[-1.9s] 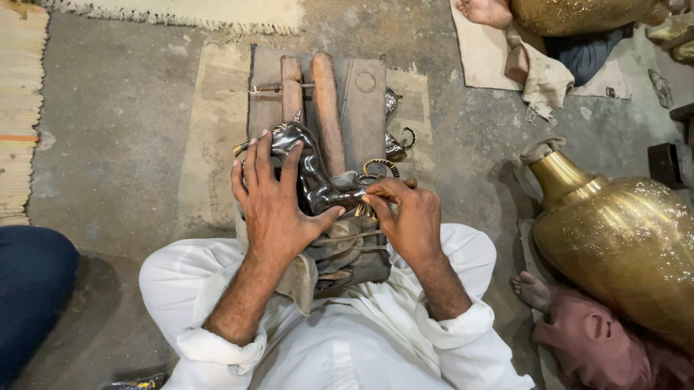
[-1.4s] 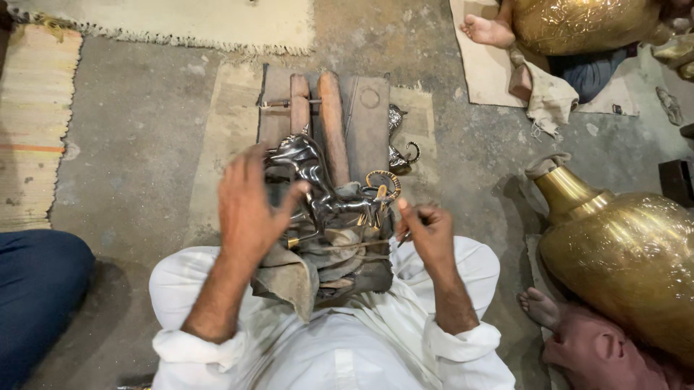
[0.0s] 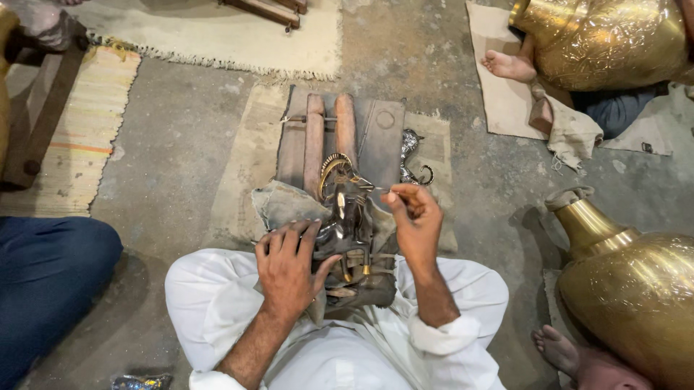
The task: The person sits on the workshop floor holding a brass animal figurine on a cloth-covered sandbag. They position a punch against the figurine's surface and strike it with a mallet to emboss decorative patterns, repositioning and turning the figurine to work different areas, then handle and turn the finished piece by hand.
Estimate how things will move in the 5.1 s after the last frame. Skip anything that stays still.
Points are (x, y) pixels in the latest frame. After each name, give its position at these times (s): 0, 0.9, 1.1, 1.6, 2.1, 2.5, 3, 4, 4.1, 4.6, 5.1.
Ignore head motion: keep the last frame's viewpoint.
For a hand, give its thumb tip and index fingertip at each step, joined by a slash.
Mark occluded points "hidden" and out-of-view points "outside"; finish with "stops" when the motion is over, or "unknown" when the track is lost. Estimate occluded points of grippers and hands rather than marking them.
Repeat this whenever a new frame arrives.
thin metal engraving tool: (386, 190) (372, 200) (371, 198) (372, 204) (369, 220) (371, 227) (373, 235) (375, 235) (377, 236) (376, 206) (370, 200)
right hand: (389, 194)/(393, 187) (364, 202)/(367, 194) (365, 202)/(366, 196) (364, 207)/(365, 204) (365, 219)/(366, 215) (367, 225)/(369, 221) (367, 232)/(369, 230) (371, 239)/(374, 235) (374, 240)/(377, 236) (367, 208)/(370, 198) (365, 203)/(367, 195)

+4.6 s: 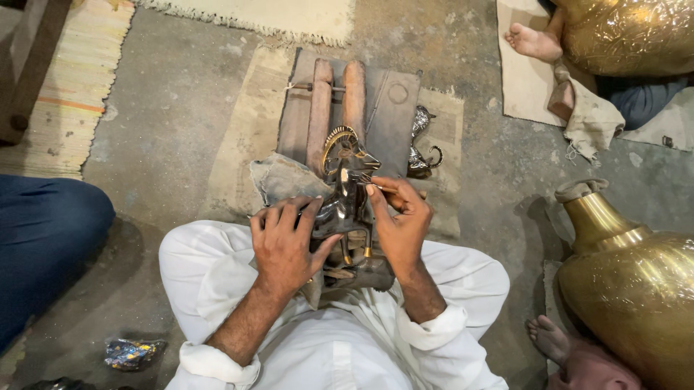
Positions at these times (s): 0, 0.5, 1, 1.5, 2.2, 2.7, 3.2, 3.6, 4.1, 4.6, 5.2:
thin metal engraving tool: (381, 187) (375, 180) (378, 184) (379, 194) (374, 206) (374, 211) (374, 217) (376, 215) (375, 246) (397, 173) (420, 179)
crumpled grey cloth pad: (303, 190) (303, 190) (303, 190) (303, 190) (303, 190) (303, 190) (303, 190) (303, 190) (303, 190) (283, 211) (314, 248)
left hand: (337, 236)/(317, 200) (338, 236)/(320, 200) (336, 235)/(317, 199) (337, 235)/(317, 200) (335, 234)/(314, 198) (335, 234)/(314, 198) (336, 234)/(316, 198) (337, 234)/(316, 198) (338, 235)/(317, 193) (352, 231)/(337, 208) (315, 197)/(298, 162)
right hand: (371, 188)/(375, 179) (369, 183)/(371, 175) (367, 186)/(368, 180) (370, 196)/(371, 192) (369, 205)/(369, 202) (369, 210)/(369, 206) (370, 217)/(369, 212) (370, 219)/(370, 214) (361, 245)/(364, 249) (393, 181)/(393, 183) (404, 176)/(414, 163)

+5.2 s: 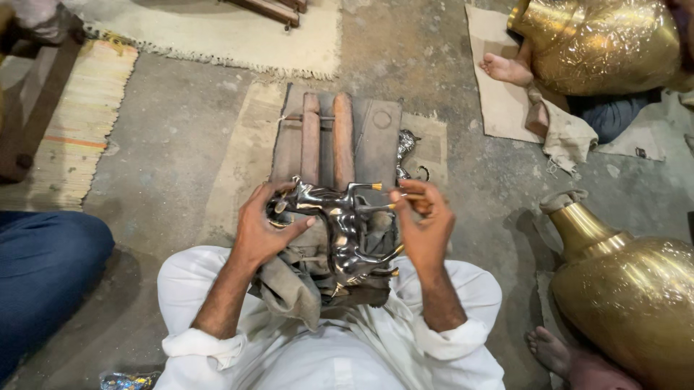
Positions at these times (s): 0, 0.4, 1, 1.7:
thin metal engraving tool: (409, 196) (380, 191) (376, 188) (380, 204)
left hand: (309, 217)/(292, 185) (308, 210)/(294, 200) (311, 212)/(291, 205) (309, 209)/(287, 208)
right hand: (394, 194)/(402, 182) (367, 191)/(370, 186) (367, 187)/(369, 185) (370, 207)/(372, 205)

